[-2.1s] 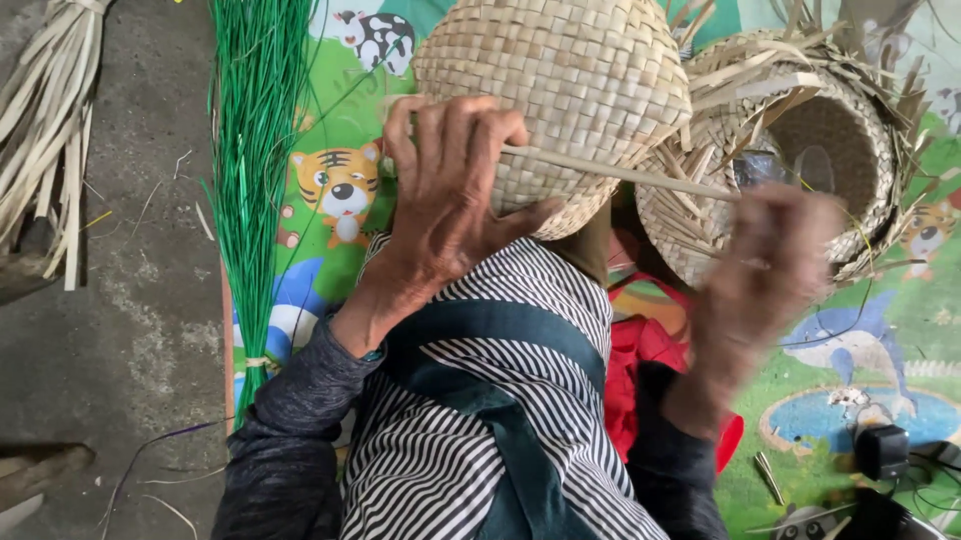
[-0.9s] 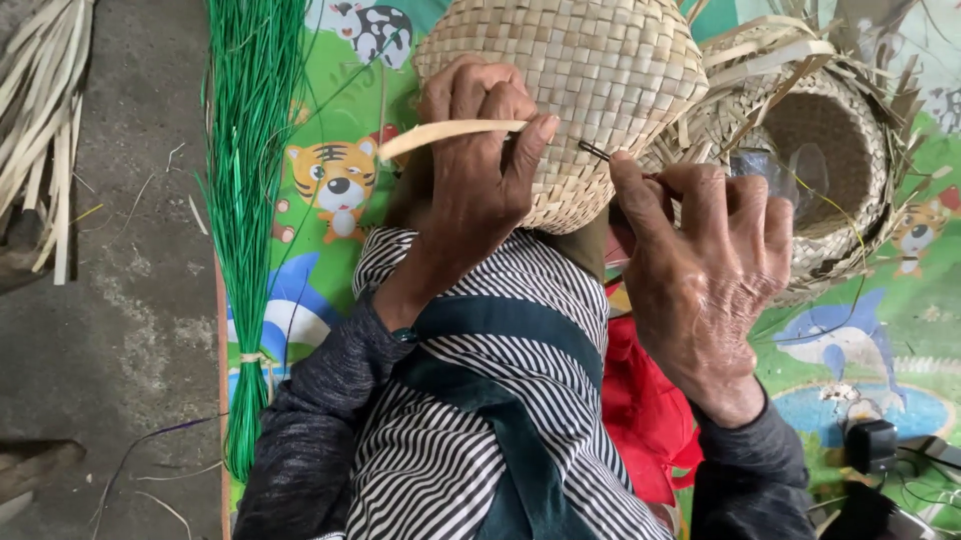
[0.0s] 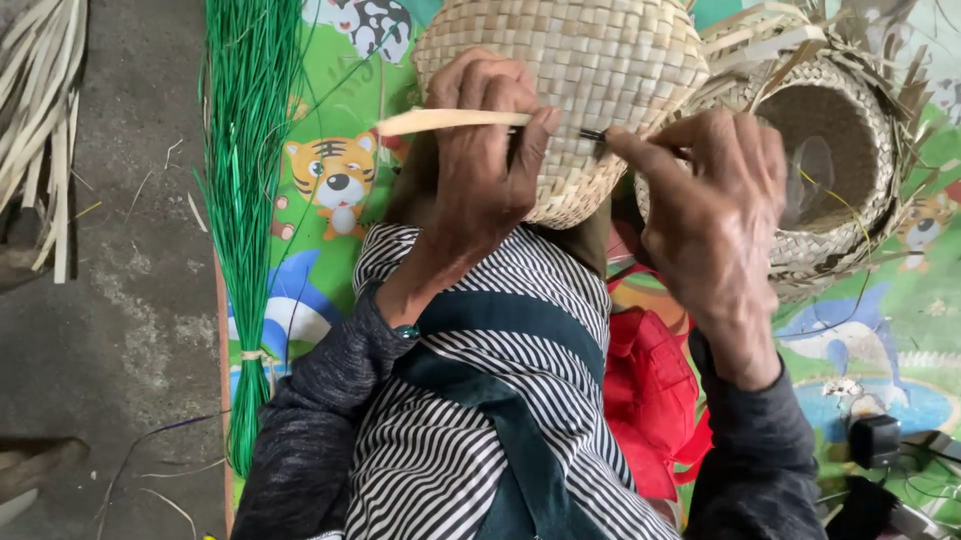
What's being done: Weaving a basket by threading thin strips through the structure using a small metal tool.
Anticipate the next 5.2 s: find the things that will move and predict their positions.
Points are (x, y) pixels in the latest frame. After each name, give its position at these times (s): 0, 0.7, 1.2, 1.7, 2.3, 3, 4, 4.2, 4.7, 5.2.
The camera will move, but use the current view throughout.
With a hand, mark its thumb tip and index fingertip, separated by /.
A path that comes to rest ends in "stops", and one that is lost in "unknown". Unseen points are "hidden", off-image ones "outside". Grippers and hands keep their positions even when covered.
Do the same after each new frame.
closed-bottom woven straw basket: (559, 96) (562, 89) (568, 93) (567, 94) (577, 94) (581, 95) (577, 84) (570, 87) (560, 81) (569, 89)
long pale weaving strip: (458, 117) (484, 133) (467, 138) (500, 191) (498, 144) (506, 146) (549, 121) (542, 130) (551, 157) (596, 148)
small metal tool with red handle: (604, 138) (599, 135) (595, 146) (597, 157) (605, 144) (618, 147) (600, 167) (598, 168) (581, 170) (619, 168)
left hand: (557, 118)/(541, 116) (559, 114)/(537, 120) (502, 134)/(526, 133) (532, 203)/(533, 188) (541, 155)/(510, 164) (548, 154)/(519, 162) (602, 164)/(562, 103) (601, 189)/(553, 116) (586, 185)/(551, 113) (605, 182)/(555, 119)
right hand: (648, 147)/(617, 140) (626, 141)/(625, 142) (623, 173)/(609, 151) (591, 164)/(626, 160) (601, 150)/(648, 149) (603, 151)/(666, 162) (592, 169)/(619, 150) (575, 165)/(615, 150) (577, 171)/(586, 152) (688, 180)/(685, 178)

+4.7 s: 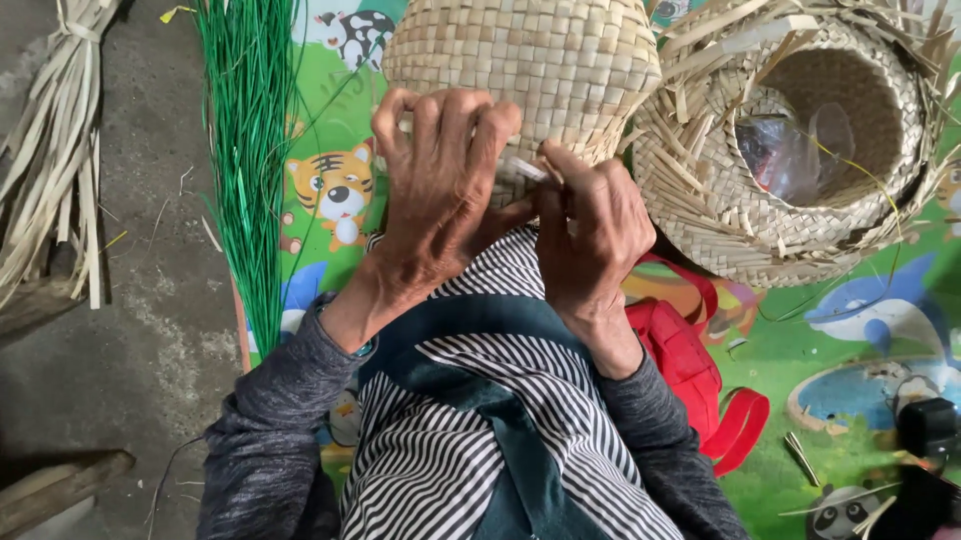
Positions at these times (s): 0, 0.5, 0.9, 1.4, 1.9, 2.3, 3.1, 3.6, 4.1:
closed-bottom woven straw basket: (520, 81) (523, 90) (523, 90) (505, 88) (501, 85) (504, 85) (492, 90) stops
long pale weaving strip: (518, 159) (562, 147) (601, 145) (590, 139) (581, 138) (623, 148) (669, 201) (665, 210) (702, 176)
small metal tool with red handle: (550, 170) (591, 165) (627, 161) (667, 156) (667, 138) (745, 159) (630, 184) hidden hidden
left hand: (560, 184)/(511, 114) (569, 182)/(515, 121) (562, 171)/(509, 117) (551, 167)/(502, 112) (616, 114)/(677, 10) (577, 124)/(651, 44) (601, 137)/(624, 31) (584, 119)/(626, 31) (577, 196)/(591, 44)
right hand: (548, 171)/(550, 151) (667, 171)/(661, 169) (671, 197)/(684, 119) (633, 147)/(620, 184) (640, 129)/(617, 146) (719, 133)/(703, 150) (585, 189)/(599, 139) (575, 141)/(571, 150) (615, 128)/(599, 142)

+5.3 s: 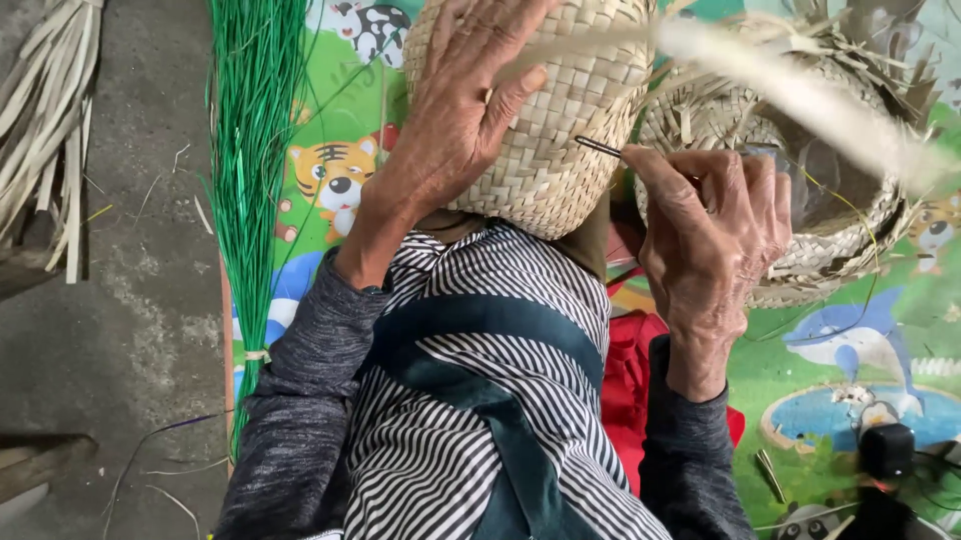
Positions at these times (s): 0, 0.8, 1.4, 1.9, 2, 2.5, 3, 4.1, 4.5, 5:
closed-bottom woven straw basket: (532, 98) (536, 98) (542, 102) (540, 98) (540, 98) (544, 96) (540, 94) (553, 91) (564, 95) (568, 96)
long pale weaving strip: (706, 45) (684, 73) (678, 83) (672, 93) (662, 96) (657, 108) (647, 118) (431, 105) (388, 85) (396, 77)
small metal tool with red handle: (608, 150) (583, 150) (591, 150) (591, 145) (590, 144) (590, 144) (569, 149) (588, 150) (599, 149) (609, 151)
left hand: (540, 78)/(551, 1) (534, 82)/outside (535, 93)/(565, 4) (534, 94)/(566, 6) (537, 91)/(569, 6) (536, 96)/(577, 5) (536, 107)/(584, 9) (512, 142)/(475, 153) (554, 129)/(523, 145) (556, 119)/(527, 138)
right hand: (640, 160)/(630, 145) (644, 167)/(606, 142) (647, 155)/(616, 142) (634, 151)/(612, 136) (635, 158)/(609, 139) (616, 151)/(603, 144) (600, 160)/(585, 149) (574, 151)/(621, 152) (580, 145)/(630, 143) (576, 146)/(658, 180)

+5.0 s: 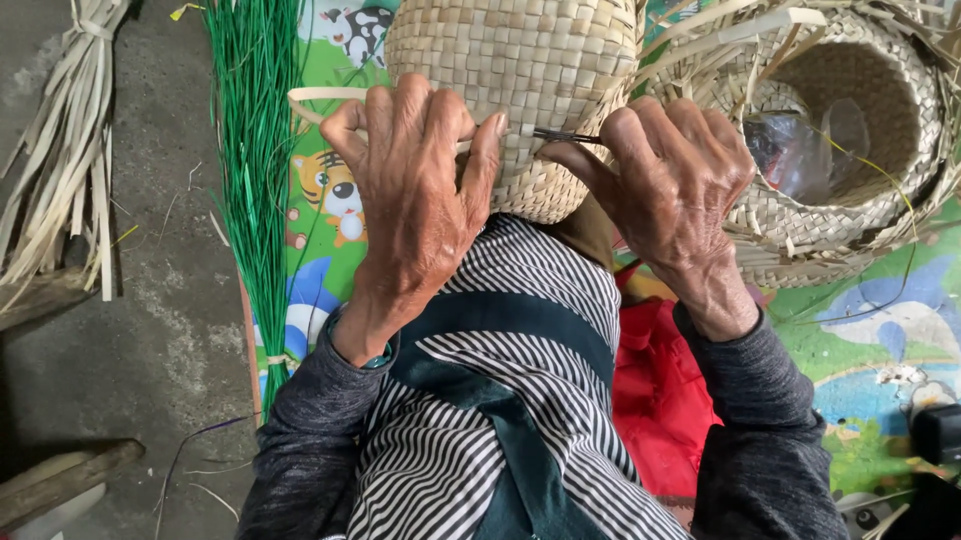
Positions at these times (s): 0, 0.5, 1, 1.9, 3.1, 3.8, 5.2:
long pale weaving strip: (330, 94) (355, 95) (354, 92) (368, 125) (371, 104) (348, 87) (347, 102)
small metal tool with red handle: (572, 137) (573, 139) (574, 139) (567, 136) (569, 137) (588, 134) (595, 120)
left hand: (501, 111)/(471, 135) (506, 115)/(474, 134) (509, 127)/(486, 130) (494, 141)/(480, 136) (525, 146)/(497, 139) (507, 123)/(505, 95) (497, 108)/(488, 111)
right hand: (539, 136)/(625, 159) (537, 139)/(623, 155) (538, 145)/(610, 135) (531, 144)/(610, 140) (531, 145)/(611, 144) (539, 152)/(628, 62) (541, 145)/(627, 52)

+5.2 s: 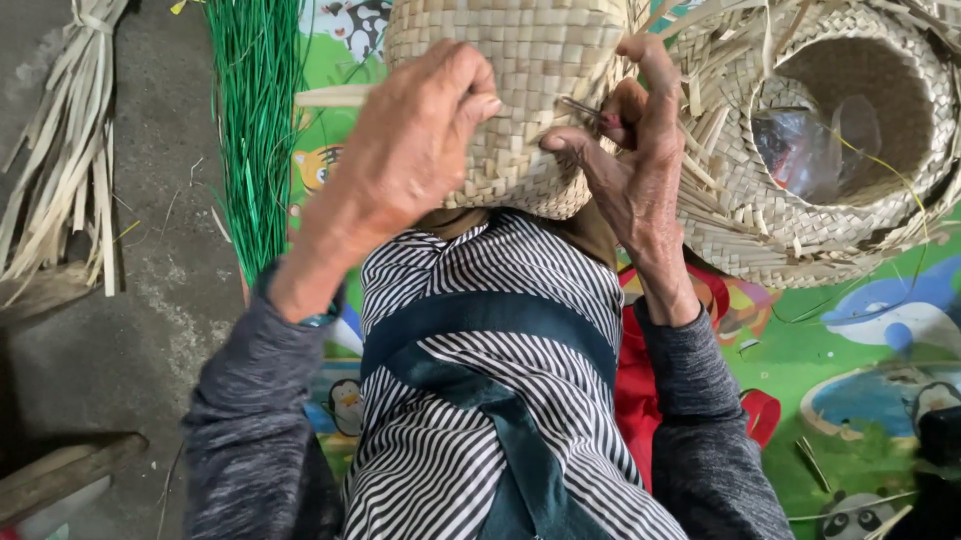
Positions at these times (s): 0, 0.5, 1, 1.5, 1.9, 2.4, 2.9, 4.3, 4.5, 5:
long pale weaving strip: (338, 96) (321, 80) (319, 130) (341, 121) (359, 118) (361, 112) (353, 114) (358, 112) (365, 114) (356, 120)
small metal tool with red handle: (595, 112) (591, 110) (588, 110) (586, 115) (593, 115) (587, 149) (571, 133) (596, 124) stops
left hand: (492, 101)/(482, 104) (480, 89)/(466, 96) (470, 111)/(462, 110) (482, 105)/(469, 106) (508, 101)/(499, 102) (522, 106)/(515, 105) (513, 116)/(497, 120) (500, 126)/(488, 135) (493, 126)/(489, 132) (501, 118)/(497, 131)
right hand: (540, 138)/(627, 42) (537, 133)/(621, 36) (535, 135)/(615, 37) (533, 137)/(619, 37) (550, 132)/(639, 43) (602, 177)/(605, 139) (606, 185)/(581, 127) (611, 127)/(625, 122) (606, 132)/(623, 124) (616, 124)/(622, 128)

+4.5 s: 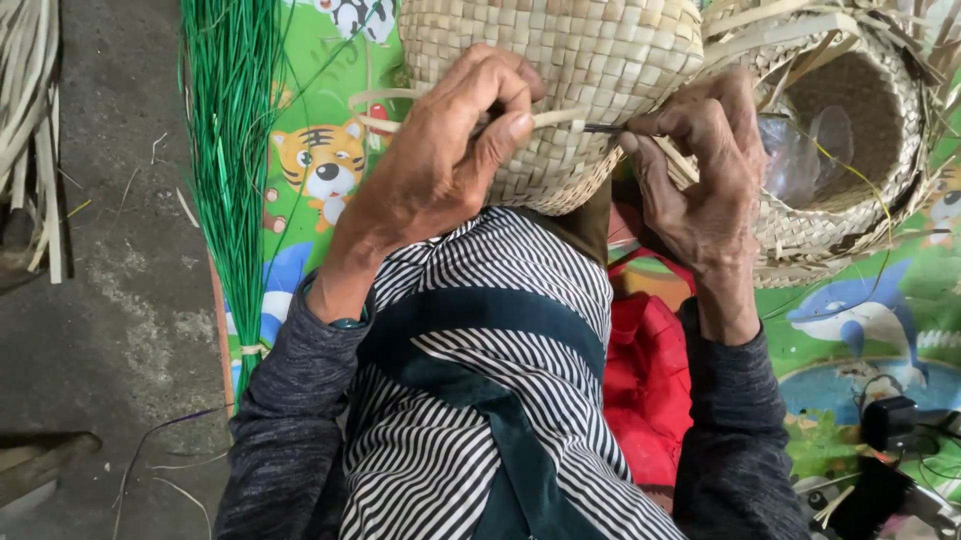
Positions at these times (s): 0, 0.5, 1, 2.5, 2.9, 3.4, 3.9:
left hand: (532, 120)/(520, 126) (538, 112)/(529, 125) (540, 108)/(530, 112) (554, 121)/(525, 125) (554, 116)/(526, 122) (556, 111)/(527, 118) (557, 101)/(531, 109)
right hand: (624, 133)/(642, 127) (633, 126)/(640, 131) (611, 135)/(623, 138) (601, 130)/(657, 164) (595, 125)/(661, 164) (591, 122)/(673, 176) (581, 126)/(683, 182)

